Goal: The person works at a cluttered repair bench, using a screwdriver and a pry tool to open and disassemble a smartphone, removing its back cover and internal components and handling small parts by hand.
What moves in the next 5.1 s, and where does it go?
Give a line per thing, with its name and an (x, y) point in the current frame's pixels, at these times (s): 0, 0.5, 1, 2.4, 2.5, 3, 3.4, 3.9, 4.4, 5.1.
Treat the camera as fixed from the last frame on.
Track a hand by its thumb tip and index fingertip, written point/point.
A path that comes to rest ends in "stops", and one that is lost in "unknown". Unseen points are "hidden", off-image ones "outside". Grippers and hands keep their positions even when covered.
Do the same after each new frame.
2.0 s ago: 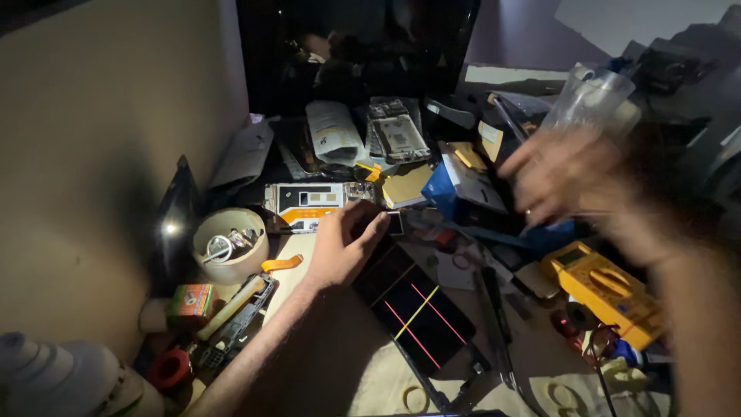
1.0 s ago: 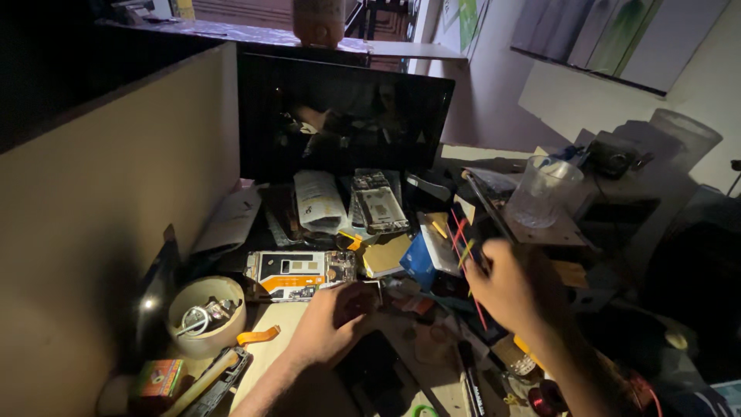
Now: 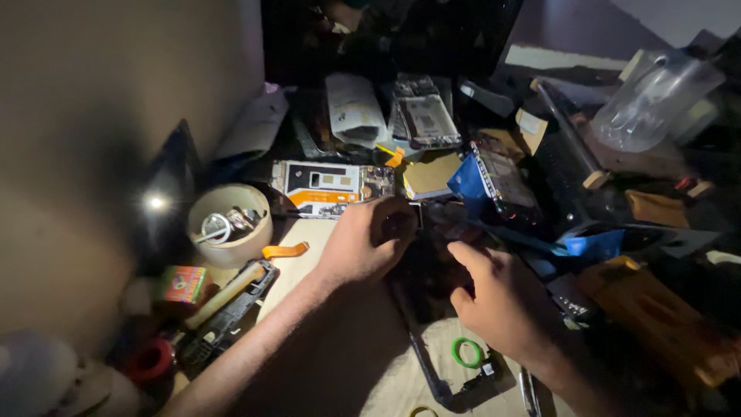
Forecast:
black plastic phone frame: (442, 324) (442, 324) (442, 324) (442, 324) (442, 324) (442, 324) (437, 312) (400, 284) (429, 329) (419, 327)
metal tweezers: (527, 392) (512, 346) (508, 311) (511, 325) (499, 322) (505, 302) (483, 285) (461, 278) (498, 324) (493, 325)
blue phone with its flashlight on: (164, 199) (164, 199) (164, 199) (164, 199) (164, 199) (164, 199) (164, 199) (164, 199) (144, 229) (98, 293)
left hand: (407, 235)/(408, 221) (412, 239)/(411, 232) (408, 247)/(407, 237) (406, 299)/(420, 279) (401, 299)/(408, 281) (399, 284)/(388, 272) (394, 280)/(389, 270) (367, 229)/(363, 212) (90, 87)/outside (93, 312)/(156, 165)
right hand: (456, 280)/(450, 242) (494, 290)/(528, 287) (485, 274)/(521, 263) (489, 297)/(522, 315) (484, 287)/(509, 312) (519, 265)/(506, 290) (458, 303)/(469, 274) (440, 288)/(452, 277) (467, 328)/(472, 302) (461, 327)/(456, 278)

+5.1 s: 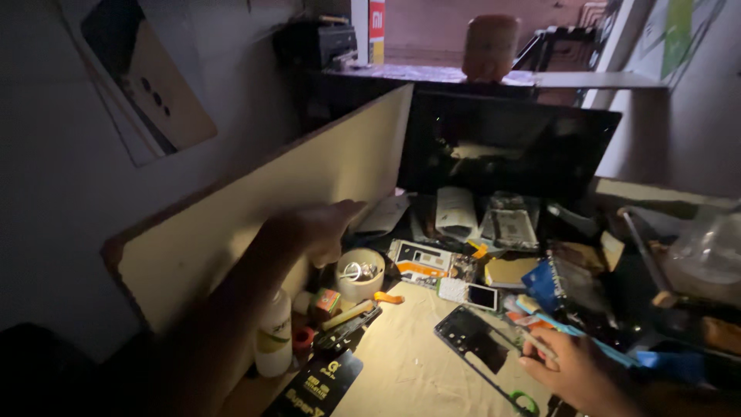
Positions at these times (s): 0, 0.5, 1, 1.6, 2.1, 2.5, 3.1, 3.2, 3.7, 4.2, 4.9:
black plastic phone frame: (486, 353) (502, 369) (503, 374) (505, 375) (490, 359) (506, 378) (595, 319) (581, 322) (543, 359) (518, 381) (510, 343)
metal tweezers: (536, 343) (540, 346) (542, 346) (544, 349) (520, 346) (529, 347) (631, 305) (626, 308) (571, 335) (554, 358) (552, 358)
blue phone with its flashlight on: (317, 262) (330, 251) (334, 260) stops
left hand: (326, 259)/(359, 207) (322, 249)/(360, 212) (330, 253)/(356, 211) (369, 256)/(386, 198) outside outside outside/(402, 409) outside/(402, 405) outside/(407, 415) (448, 397)/(442, 349) (461, 379)/(490, 317)
right hand: (521, 362)/(520, 323) (524, 366)/(534, 351) (524, 366)/(537, 356) (530, 369)/(536, 345) (536, 364)/(548, 350) (539, 360)/(549, 354) (624, 323)/(634, 336) (619, 322)/(624, 332) (577, 351)/(587, 346) (542, 358)/(549, 352) (550, 358)/(551, 349)

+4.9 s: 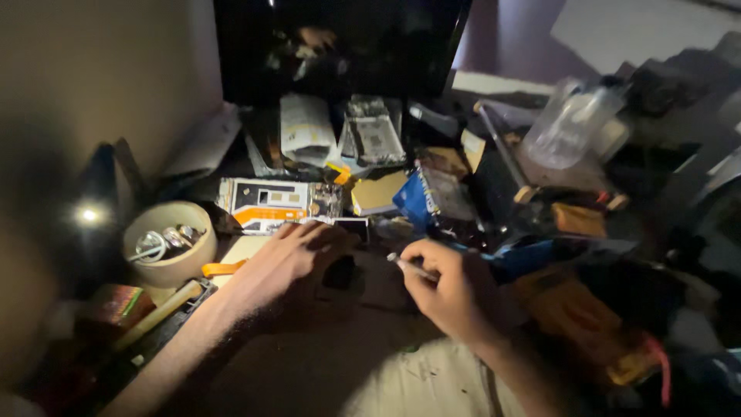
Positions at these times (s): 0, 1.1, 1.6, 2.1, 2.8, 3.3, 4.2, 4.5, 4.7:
black plastic phone frame: (370, 280) (377, 301) (367, 317) (375, 308) (386, 307) (383, 299) (369, 313) (381, 311) (370, 312)
metal tweezers: (413, 268) (457, 257) (447, 245) (416, 233) (427, 249) (436, 263) (425, 296) (420, 289) (420, 285)
left hand: (329, 316)/(351, 243) (346, 326)/(348, 326) (330, 312)/(308, 289) (330, 293)/(314, 272) (329, 270)/(328, 260) (324, 265)/(337, 231) (339, 280)/(355, 242) (356, 287)/(366, 281) (352, 283)/(372, 276)
right hand: (411, 268)/(411, 259) (444, 251)/(434, 250) (439, 246)/(419, 244) (416, 270)/(406, 252) (432, 292)/(414, 262) (425, 266)/(426, 260) (417, 292)/(406, 263) stops

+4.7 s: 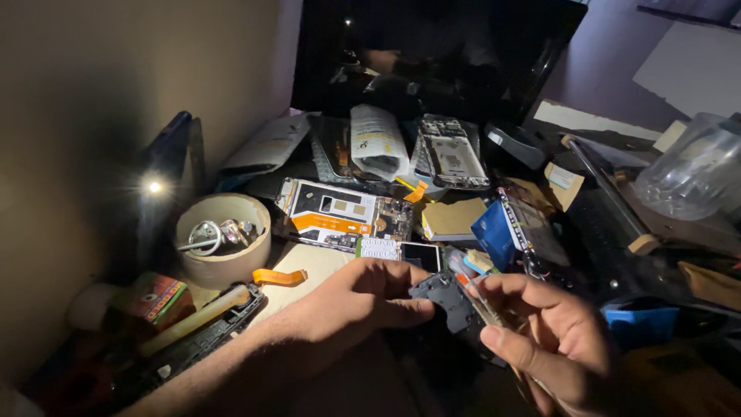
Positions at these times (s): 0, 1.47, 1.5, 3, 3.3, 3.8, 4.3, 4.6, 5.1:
black plastic phone frame: (438, 353) (401, 347) (401, 347) (382, 352) (383, 352) (374, 355) (362, 364) (359, 367) (345, 386)
metal tweezers: (498, 330) (491, 318) (491, 321) (476, 327) (474, 326) (477, 316) (496, 324) (470, 317) (467, 331)
left hand: (428, 312)/(447, 308) (410, 301)/(421, 281) (414, 307)/(425, 285) (412, 330)/(425, 290) (412, 328)/(413, 298) (404, 328)/(421, 311) (404, 336)/(426, 319) (404, 347)/(428, 328) (403, 346)/(421, 327)
right hand: (495, 340)/(479, 294) (499, 345)/(486, 309) (499, 347)/(485, 312) (479, 351)/(474, 317) (475, 349)/(471, 318) (490, 332)/(476, 304) (486, 335)/(477, 310) (483, 326)/(472, 309) (489, 337)/(476, 329)

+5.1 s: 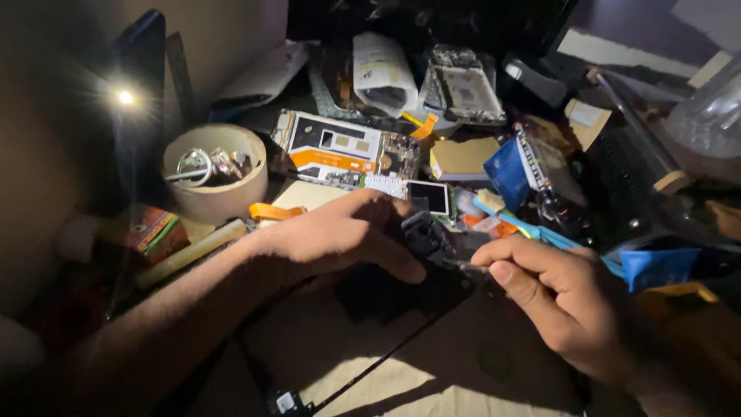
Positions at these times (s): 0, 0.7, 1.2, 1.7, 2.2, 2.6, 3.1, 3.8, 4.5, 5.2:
black plastic phone frame: (353, 315) (349, 322) (336, 341) (334, 354) (329, 361) (329, 361) (329, 361) (329, 361) (329, 361) (330, 352)
metal tweezers: (477, 268) (504, 272) (507, 279) (497, 279) (490, 277) (503, 267) (503, 272) (509, 265) (511, 263) (505, 266)
left hand: (412, 278)/(431, 261) (413, 279)/(450, 246) (424, 276)/(439, 266) (443, 286)/(452, 281) (433, 287)/(432, 275) (432, 279)/(429, 272) (434, 281)/(426, 275) (428, 290)/(431, 280) (419, 286)/(428, 275) (428, 275)/(428, 263)
right hand: (500, 273)/(486, 266) (487, 274)/(487, 257) (486, 281)/(489, 268) (470, 281)/(474, 265) (461, 283)/(470, 264) (476, 270)/(486, 255) (469, 272)/(481, 260) (480, 265)/(487, 253) (481, 261)/(487, 251) (484, 268)/(491, 254)

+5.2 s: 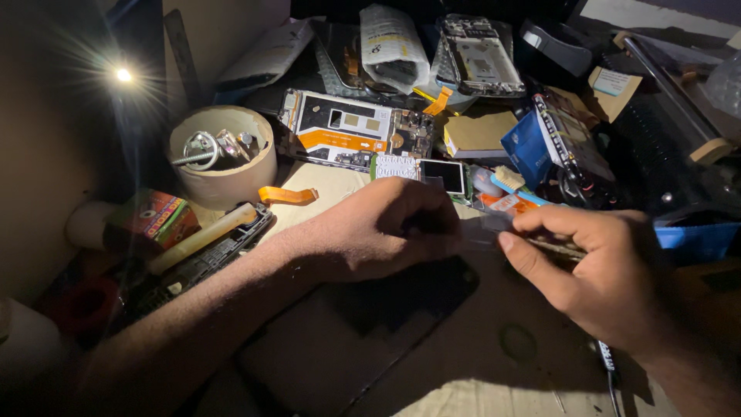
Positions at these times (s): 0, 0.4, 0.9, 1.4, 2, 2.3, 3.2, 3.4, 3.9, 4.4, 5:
metal tweezers: (533, 242) (525, 252) (524, 260) (520, 254) (519, 253) (518, 254) (526, 250) (523, 251) (519, 255) (517, 257) (513, 259)
left hand: (453, 253)/(452, 240) (457, 235)/(455, 225) (454, 230)/(458, 219) (444, 217)/(457, 197) (455, 191)/(445, 199) (447, 226)/(454, 195) (435, 226)/(448, 204) (434, 224)/(446, 203) (437, 237)/(450, 209) (435, 228)/(441, 210) (433, 231)/(428, 205)
right hand: (510, 245)/(517, 230) (509, 256)/(509, 251) (509, 273)/(507, 235) (503, 259)/(494, 223) (521, 268)/(507, 228) (513, 266)/(504, 228) (499, 257)/(500, 236) (499, 260)/(501, 237) (499, 263)/(499, 238) stops

